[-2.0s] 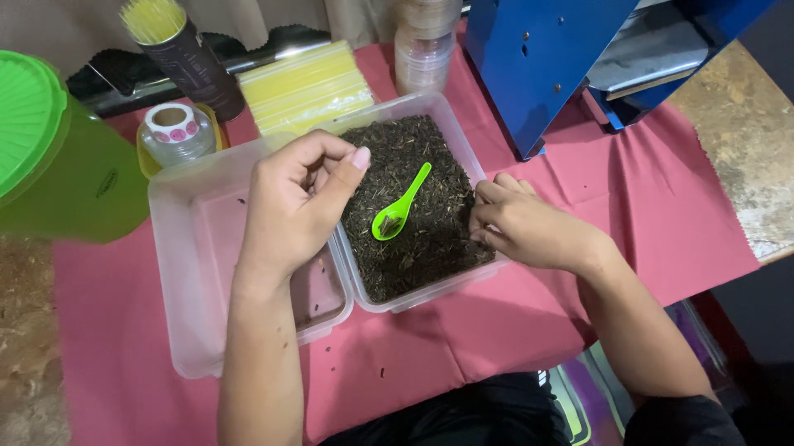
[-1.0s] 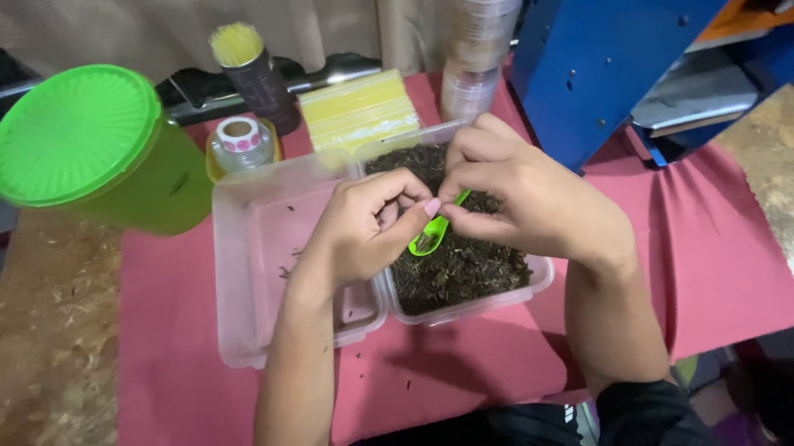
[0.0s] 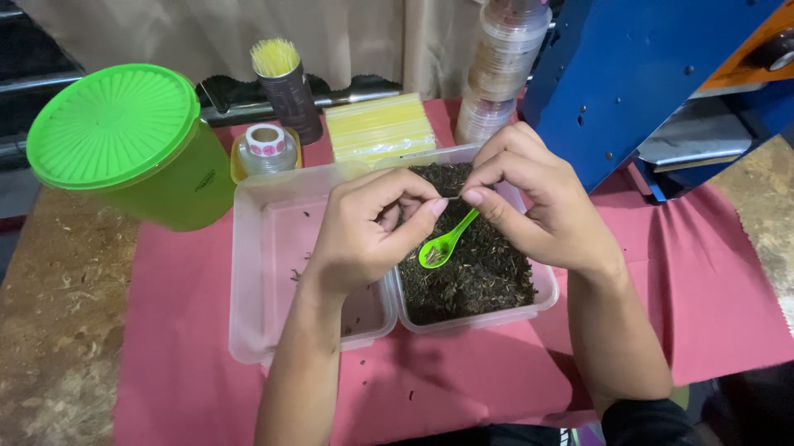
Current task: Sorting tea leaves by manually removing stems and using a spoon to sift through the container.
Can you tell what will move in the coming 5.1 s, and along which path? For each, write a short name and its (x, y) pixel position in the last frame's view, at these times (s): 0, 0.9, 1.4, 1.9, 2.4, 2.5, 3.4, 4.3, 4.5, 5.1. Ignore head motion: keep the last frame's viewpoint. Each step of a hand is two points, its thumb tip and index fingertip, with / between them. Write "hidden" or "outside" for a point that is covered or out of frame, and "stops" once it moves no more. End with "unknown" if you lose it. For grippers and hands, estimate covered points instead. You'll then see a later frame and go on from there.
thin brown tea stem: (453, 198) (455, 194) (461, 192) (453, 190) hidden hidden hidden (456, 196) (463, 190) (495, 178)
left hand: (441, 203)/(436, 214) (442, 205)/(439, 196) (445, 202)/(445, 199) (436, 199)/(439, 200) (437, 198)/(437, 210) (437, 198)/(436, 211) (432, 195)/(439, 208) (441, 198)/(443, 219) (432, 193)/(436, 212) (419, 189)/(426, 207)
right hand: (464, 196)/(467, 197) (467, 197)/(468, 189) (476, 194)/(481, 181) (561, 142)/(569, 141) (555, 148)/(559, 153) (544, 155)/(550, 160) (477, 198)/(477, 181) (469, 197)/(472, 191) (477, 188)/(483, 183) (506, 174)/(514, 171)

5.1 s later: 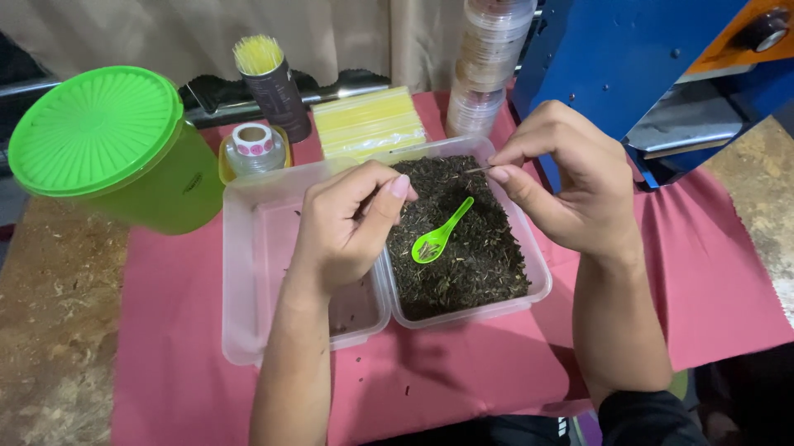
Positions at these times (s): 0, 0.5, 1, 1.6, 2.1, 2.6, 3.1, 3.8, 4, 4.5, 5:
thin brown tea stem: (478, 170) (477, 173) (473, 180) (455, 199) (452, 197) (454, 199) hidden hidden hidden hidden hidden
left hand: (401, 183)/(410, 202) (396, 183)/(405, 201) (410, 189)/(414, 201) (446, 208)/(449, 201) (443, 201)/(442, 201) (446, 203)/(430, 209) (436, 190)/(433, 197) (442, 192)/(437, 199) (442, 191)/(435, 201) (436, 190)/(432, 199) (431, 191)/(428, 197)
right hand: (489, 166)/(497, 162) (497, 168)/(497, 166) (491, 169)/(491, 177) (460, 195)/(467, 203) (456, 200)/(460, 187) (459, 197)/(463, 195) (464, 256)/(461, 258) (473, 268)/(473, 263) (481, 264)/(479, 260) (463, 265)/(460, 260) (466, 260)/(466, 262)

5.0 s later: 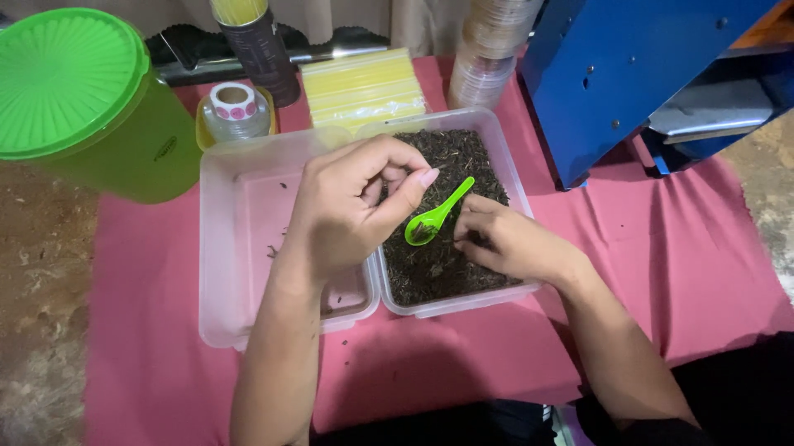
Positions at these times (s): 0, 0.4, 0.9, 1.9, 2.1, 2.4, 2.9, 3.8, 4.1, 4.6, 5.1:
short tea stem with dark leaf: hidden hidden hidden hidden hidden (444, 164) (445, 167) (431, 163) (432, 163) (455, 140) (462, 138)
left hand: (428, 175)/(424, 182) (438, 178)/(434, 185) (438, 181)/(436, 190) (417, 169)/(417, 169) (401, 162)/(402, 157) (405, 162)/(410, 154) (428, 174)/(431, 159) (415, 168)/(417, 176) (414, 166)/(415, 176) (380, 151)/(384, 159) (357, 149)/(367, 163)
right hand: (461, 247)/(461, 249) (464, 236)/(471, 242) (473, 246)/(482, 246) (486, 172)/(476, 162) (471, 159)/(467, 150) (441, 177)/(452, 166) (424, 203)/(450, 192) (446, 163)/(453, 136) (442, 162)/(448, 151) (469, 142)/(472, 136) (476, 145)/(475, 140)

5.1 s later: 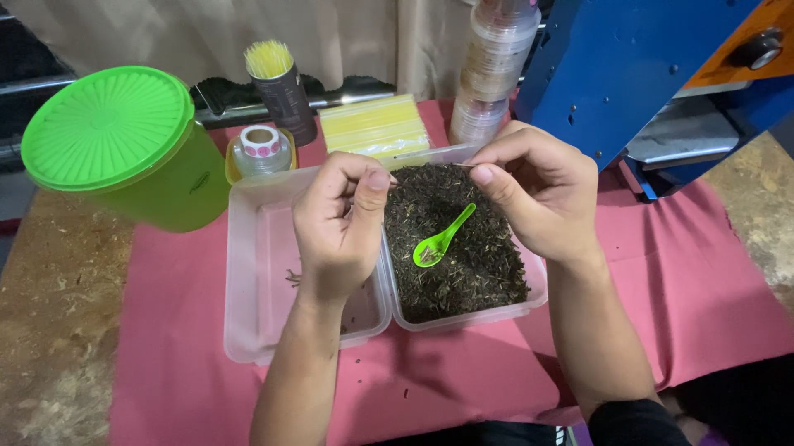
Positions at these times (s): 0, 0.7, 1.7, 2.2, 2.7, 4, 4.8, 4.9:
short tea stem with dark leaf: (464, 165) (467, 201) hidden hidden hidden hidden hidden hidden
left hand: (379, 174)/(386, 186) (389, 174)/(394, 195) (401, 173)/(406, 195) (404, 175)/(408, 197) (406, 177)/(409, 197) (441, 190)/(432, 210) (392, 173)/(394, 185) (392, 174)/(394, 186)
right hand: (476, 170)/(475, 167) (474, 204)/(472, 200) (470, 216)/(469, 213) (480, 214)/(480, 212) (467, 211)/(466, 207) (455, 206)/(462, 196) (478, 205)/(481, 208) (479, 207)/(481, 208)

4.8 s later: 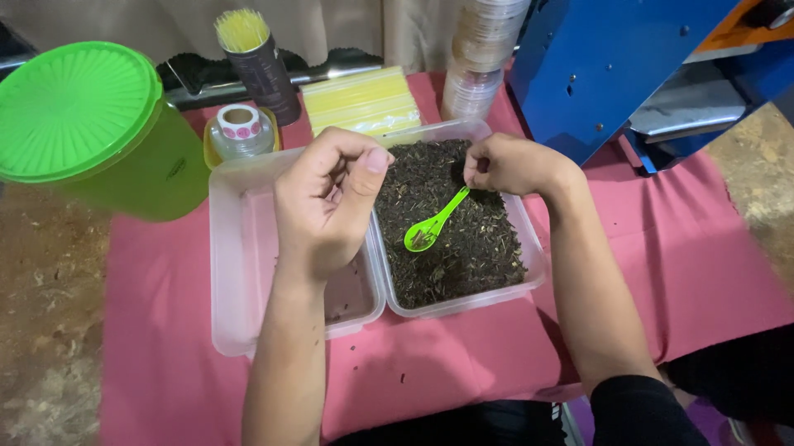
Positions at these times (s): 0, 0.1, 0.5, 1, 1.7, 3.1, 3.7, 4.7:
left hand: (379, 155)/(382, 168) (379, 156)/(382, 169) (380, 156)/(384, 169) (383, 156)/(386, 169) (386, 159)/(388, 177) (389, 150)/(396, 166) (387, 178)/(385, 186) (386, 181)/(381, 202)
right hand: (473, 185)/(476, 187) (473, 187)/(476, 188) (470, 186)/(472, 188) (471, 184)/(474, 189) (455, 177)/(451, 182) (416, 169)/(416, 167) (424, 184)/(428, 190) (435, 166)/(447, 177)

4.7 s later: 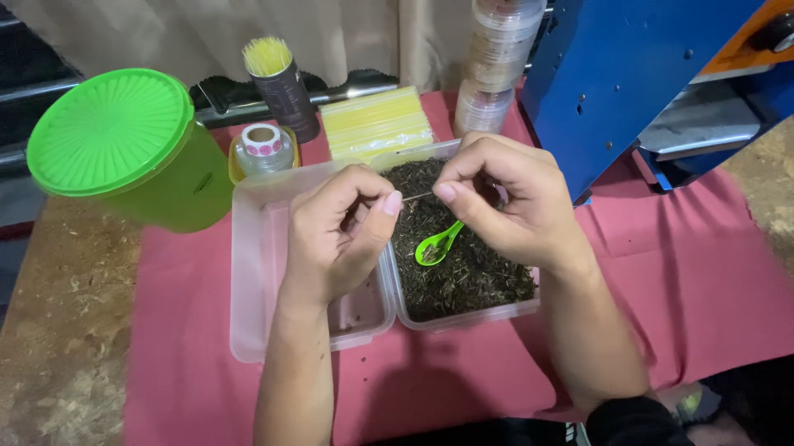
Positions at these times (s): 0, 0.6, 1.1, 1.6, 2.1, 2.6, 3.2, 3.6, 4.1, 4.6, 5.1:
long brown tea stem: (417, 196) (411, 198) (412, 192) (414, 189) (419, 186) (419, 185) (416, 181) (427, 182) (407, 169) (386, 155) (368, 152)
left hand: (394, 197)/(388, 216) (383, 193)/(390, 218) (385, 186)/(385, 213) (394, 193)/(389, 210) (385, 186)/(402, 204) (395, 186)/(406, 204) (384, 181)/(402, 181) (411, 196)/(412, 190) (423, 200)/(425, 200) (372, 174)/(386, 174) (347, 166)/(381, 177)
right hand: (438, 184)/(451, 193) (422, 197)/(432, 190) (430, 185)/(437, 193) (433, 182)/(445, 194) (447, 171)/(450, 197) (435, 180)/(438, 176) (441, 175)/(442, 183) (450, 176)/(456, 198) (456, 168)/(467, 207) (480, 154)/(491, 196) (466, 162)/(484, 203)

